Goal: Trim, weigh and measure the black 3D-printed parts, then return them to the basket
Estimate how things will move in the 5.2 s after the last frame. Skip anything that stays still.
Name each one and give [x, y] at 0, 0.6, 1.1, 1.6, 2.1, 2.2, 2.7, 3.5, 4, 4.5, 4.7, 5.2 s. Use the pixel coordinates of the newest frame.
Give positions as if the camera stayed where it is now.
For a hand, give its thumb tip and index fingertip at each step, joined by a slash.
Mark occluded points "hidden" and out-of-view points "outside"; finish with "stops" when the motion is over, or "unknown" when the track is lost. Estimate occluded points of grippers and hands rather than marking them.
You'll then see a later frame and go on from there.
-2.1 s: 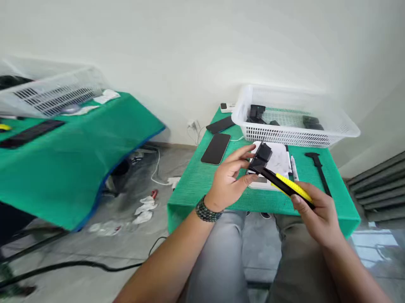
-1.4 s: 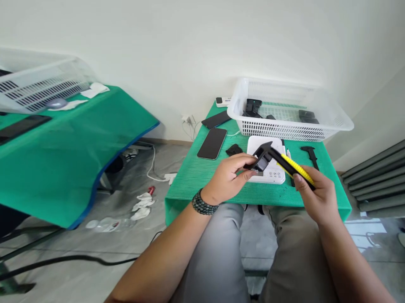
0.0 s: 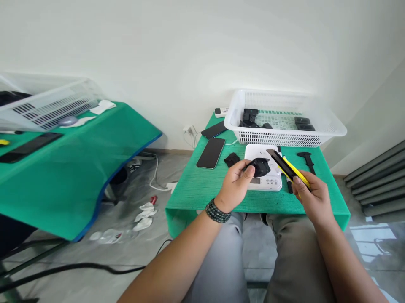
black 3D-printed part: [259, 167] [252, 168] [254, 167] [255, 168] [255, 171] [258, 172] [238, 169] [242, 201] [233, 202] [235, 198] [238, 176] [251, 155]
yellow utility knife: [290, 168] [282, 177] [286, 173] [286, 172] [286, 168] [284, 172] [288, 171] [305, 188] [307, 190] [313, 191] [302, 174] [277, 159]
left hand: [256, 166]/[257, 172] [265, 171]/[259, 169] [265, 175]/[259, 171] [264, 174]/[261, 170] [263, 182]/[258, 177] [264, 182]/[258, 178] [243, 169]/[243, 171] [248, 199]/[241, 206] [241, 211]/[237, 199] [239, 204]/[239, 190] [244, 180]/[243, 168] [259, 167]/[251, 159]
right hand: [291, 177]/[290, 181] [282, 185]/[279, 182] [289, 184]/[287, 182] [289, 184]/[288, 182] [294, 179]/[289, 179] [293, 181]/[287, 180] [295, 178]/[290, 179] [311, 195]/[307, 200] [312, 201]/[306, 200] [320, 198]/[312, 200] [309, 181]/[303, 185] [281, 165]/[279, 169]

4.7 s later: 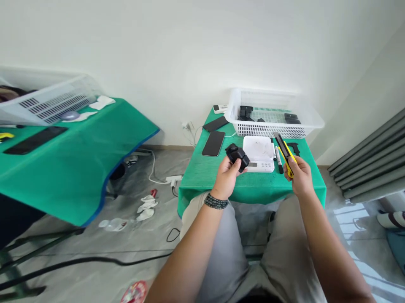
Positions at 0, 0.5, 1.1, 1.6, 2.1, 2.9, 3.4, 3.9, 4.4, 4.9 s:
black 3D-printed part: [237, 157] [246, 142] [252, 145] [248, 146] [243, 147] [245, 151] [238, 143] [254, 150] stops
yellow utility knife: [285, 153] [265, 141] [277, 141] [274, 142] [266, 143] [273, 144] [267, 143] [267, 149] [283, 149] [287, 151]
left hand: [243, 157]/[241, 152] [254, 150]/[247, 146] [251, 153]/[250, 151] [243, 154]/[244, 151] [246, 150]/[244, 147] [246, 149]/[246, 154] [246, 154]/[238, 140] [258, 161]/[254, 158] [259, 161]/[256, 158] [257, 157]/[253, 159]
right hand: [290, 156]/[287, 162] [270, 147]/[269, 153] [278, 147]/[280, 153] [275, 149]/[275, 153] [270, 153]/[270, 156] [276, 149]/[278, 156] [274, 150]/[274, 156] [272, 156]/[272, 158] [284, 154]/[287, 147] [282, 158]/[288, 149]

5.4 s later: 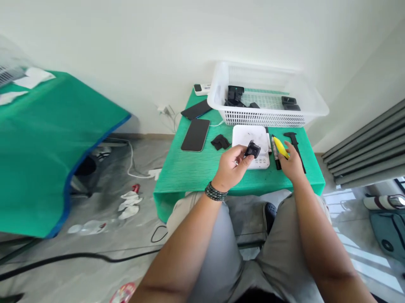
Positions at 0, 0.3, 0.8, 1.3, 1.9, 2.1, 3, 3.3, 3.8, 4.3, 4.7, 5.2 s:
black 3D-printed part: [252, 150] [260, 142] [259, 146] [259, 145] [262, 146] [265, 148] [260, 141] [258, 139] [265, 147] [263, 146] [256, 155] [245, 155]
black caliper: [294, 142] [294, 142] [294, 142] [294, 142] [293, 146] [296, 146] [282, 156] [269, 166] [264, 169] [262, 169] [250, 171] [247, 173]
left hand: [255, 155]/[252, 157] [257, 148]/[255, 150] [260, 147]/[262, 144] [260, 150]/[261, 144] [259, 158]/[262, 150] [263, 158]/[265, 154] unknown
right hand: [279, 153]/[283, 141] [285, 153]/[283, 143] [280, 161]/[277, 150] [280, 160]/[276, 153] [293, 155]/[295, 145] [295, 156]/[295, 148] [276, 151]/[275, 155] [265, 163]/[261, 169] [262, 166]/[259, 183] [261, 167]/[257, 182] [252, 172]/[247, 185] [250, 173]/[248, 189]

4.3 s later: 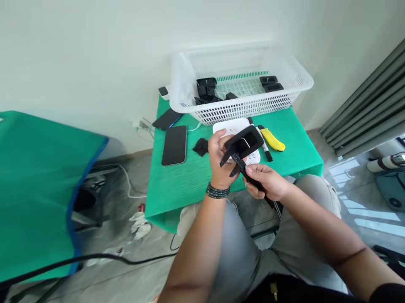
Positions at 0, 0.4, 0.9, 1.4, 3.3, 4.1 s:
black 3D-printed part: [245, 142] [241, 153] [231, 155] [230, 157] [221, 142] [229, 151]
black caliper: [246, 171] [234, 177] [232, 179] [233, 180] [250, 154] [252, 157]
left hand: [244, 158]/[228, 134] [228, 139]/[238, 142] [216, 133]/[226, 145] [210, 136]/[226, 147] [213, 136]/[212, 133] [226, 142]/[230, 147]
right hand: [246, 168]/[248, 182] [237, 176]/[238, 187] [235, 178]/[240, 192] [234, 178]/[240, 191] [250, 159]/[252, 165] [254, 162]/[255, 168]

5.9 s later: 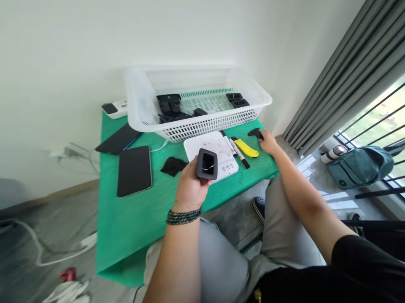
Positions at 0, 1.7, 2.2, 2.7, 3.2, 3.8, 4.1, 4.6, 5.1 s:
black 3D-printed part: [207, 164] [247, 153] [223, 168] [223, 173] [230, 166] [236, 165] [227, 186] stops
black sandpaper scrap: [173, 166] [173, 166] [173, 166] [173, 166] [178, 168] [234, 182] [218, 186] [205, 209] [217, 208]
left hand: [201, 155]/[203, 161] [176, 163]/[173, 181] [226, 168]/[214, 176] [164, 157]/[162, 147] [183, 167]/[186, 162] [238, 170]/[232, 173] [211, 162]/[210, 179] [185, 169]/[199, 178] [210, 171]/[209, 181]

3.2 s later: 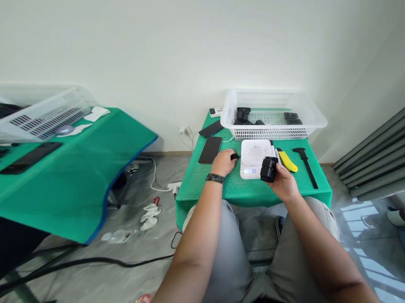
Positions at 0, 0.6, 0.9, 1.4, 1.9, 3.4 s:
black 3D-printed part: [269, 169] [275, 170] [261, 183] [263, 182] [261, 183] [264, 193]
black sandpaper scrap: [234, 157] [267, 176] [254, 172] [242, 180] [249, 185] [251, 193]
left hand: [236, 159]/[239, 156] [275, 173]/[269, 174] [257, 159]/[251, 172] [241, 155]/[245, 167] [255, 163]/[251, 173] [264, 182]/[249, 188]
right hand: [274, 164]/[271, 160] [275, 164]/[276, 165] [264, 169]/[261, 172] [265, 168]/[264, 173] [263, 170]/[264, 178] [256, 182]/[265, 192]

